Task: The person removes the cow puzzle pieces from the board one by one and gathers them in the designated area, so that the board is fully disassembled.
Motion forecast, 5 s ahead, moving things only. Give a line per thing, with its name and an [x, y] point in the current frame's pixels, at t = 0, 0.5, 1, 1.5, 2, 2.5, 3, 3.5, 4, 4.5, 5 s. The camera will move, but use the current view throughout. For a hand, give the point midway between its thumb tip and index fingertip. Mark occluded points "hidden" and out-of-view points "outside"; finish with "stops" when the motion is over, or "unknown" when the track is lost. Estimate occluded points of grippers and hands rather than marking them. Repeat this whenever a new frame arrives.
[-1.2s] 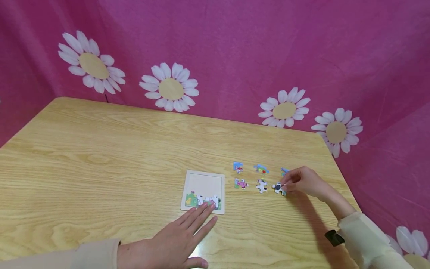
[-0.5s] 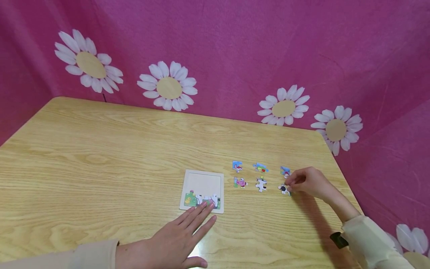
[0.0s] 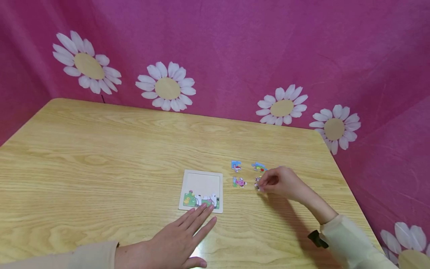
green and yellow corner puzzle piece: [189, 199] [189, 199] [189, 199] [190, 199] [189, 199] [210, 192] [229, 194] [239, 202] [241, 208] stops
right hand: [260, 186] [216, 184] [196, 187] [195, 187] [195, 192] [214, 184] [232, 186] [241, 195] [243, 198] [228, 192] [204, 191]

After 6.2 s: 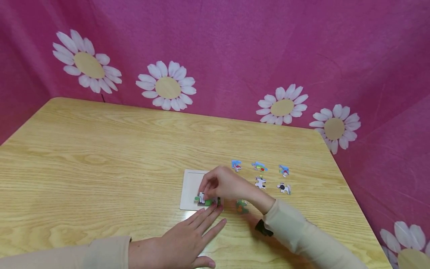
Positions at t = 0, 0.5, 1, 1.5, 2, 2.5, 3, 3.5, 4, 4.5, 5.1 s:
puzzle piece with cow front leg and udder: [204, 199] [222, 193] [244, 196] [261, 202] [263, 206] stops
right hand: [206, 193] [224, 188] [245, 190] [260, 197] [261, 200] [257, 197] [236, 190] [218, 189] [218, 189] [218, 189] [219, 193]

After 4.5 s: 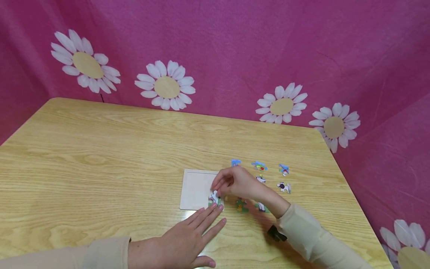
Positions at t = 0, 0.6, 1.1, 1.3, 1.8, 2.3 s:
corner puzzle piece with cow hind legs: [214, 198] [215, 198] [224, 195] [231, 194] [259, 197] hidden
right hand: [217, 189] [218, 193] [227, 189] [234, 188] [259, 191] unknown

